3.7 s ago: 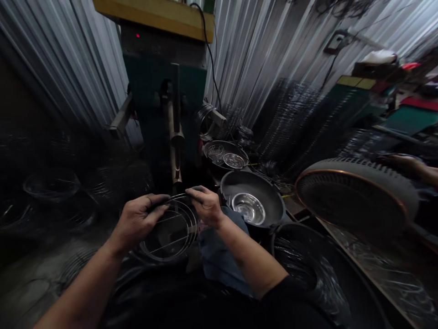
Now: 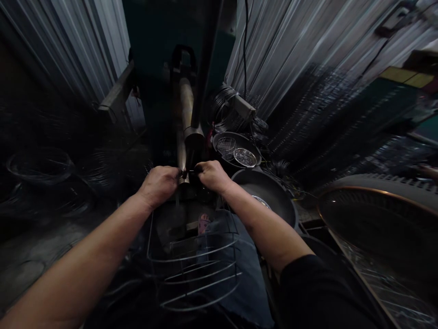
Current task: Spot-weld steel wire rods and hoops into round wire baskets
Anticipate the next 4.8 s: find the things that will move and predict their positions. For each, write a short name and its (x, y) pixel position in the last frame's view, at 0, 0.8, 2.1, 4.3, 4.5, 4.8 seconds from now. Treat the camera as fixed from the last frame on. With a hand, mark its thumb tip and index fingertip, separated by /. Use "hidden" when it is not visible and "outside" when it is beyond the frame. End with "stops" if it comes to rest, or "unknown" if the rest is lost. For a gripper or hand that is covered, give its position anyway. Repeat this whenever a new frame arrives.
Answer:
round wire basket: (194, 245) (194, 237) (186, 238) hidden (193, 215) (177, 223)
left hand: (176, 177)/(182, 176) (179, 177)/(180, 174) (170, 179)/(168, 175) unknown
right hand: (199, 173)/(192, 171) (198, 173)/(196, 172) (204, 176)/(207, 176) (268, 212)/(270, 212) (266, 225)/(266, 222) (253, 233)/(252, 230)

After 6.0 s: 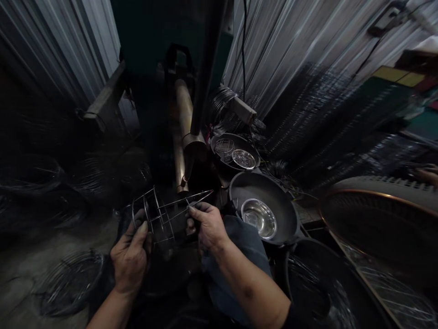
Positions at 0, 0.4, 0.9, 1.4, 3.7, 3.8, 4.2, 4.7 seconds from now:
round wire basket: (166, 215) (166, 200) (166, 200) (167, 197) hidden (179, 234) (170, 242) (166, 238)
short steel wire rod: (189, 207) (186, 189) (186, 186) hidden hidden hidden hidden hidden
short steel wire rod: hidden hidden hidden hidden hidden hidden (280, 231) (253, 239)
left hand: (149, 223)/(142, 212) (149, 204)/(143, 195) (149, 200)/(145, 194) (149, 194)/(146, 187) unknown
right hand: (189, 207)/(191, 209) (186, 191)/(190, 194) (186, 189)/(190, 190) (169, 207)/(170, 204) (271, 217)/(273, 218) unknown

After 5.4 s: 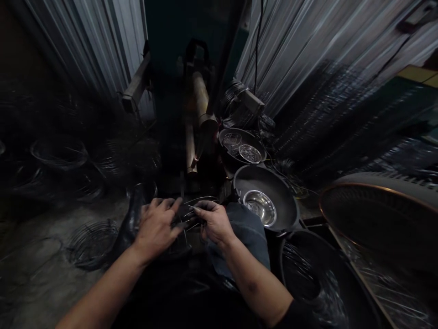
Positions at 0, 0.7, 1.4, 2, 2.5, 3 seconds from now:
round wire basket: (179, 218) (190, 192) (179, 176) (178, 171) (176, 174) (172, 170)
short steel wire rod: (192, 207) (207, 189) (197, 169) (196, 162) hidden hidden
left hand: (181, 219)/(180, 200) (194, 196)/(193, 184) (188, 177)/(190, 168) (189, 167)/(189, 167) (188, 166)/(187, 164) (187, 162)/(184, 162)
right hand: (192, 208)/(196, 206) (209, 192)/(207, 193) (198, 172)/(199, 174) (194, 163)/(198, 166) (196, 170)/(198, 171) (186, 190)/(187, 188)

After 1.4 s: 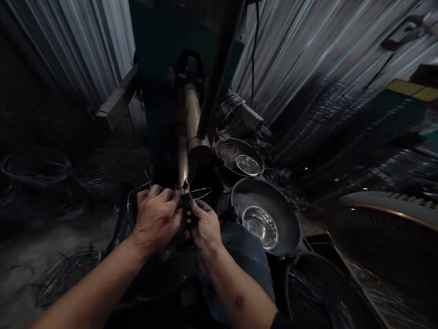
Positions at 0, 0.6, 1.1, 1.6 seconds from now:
round wire basket: (168, 207) (167, 199) (165, 202) (161, 197)
left hand: (179, 206)/(182, 194) (181, 194)/(180, 192) (180, 192)/(179, 188) (178, 186)/(175, 186)
right hand: (190, 202)/(192, 202) (187, 191)/(191, 192) (188, 198)/(191, 198) (176, 223)/(178, 218)

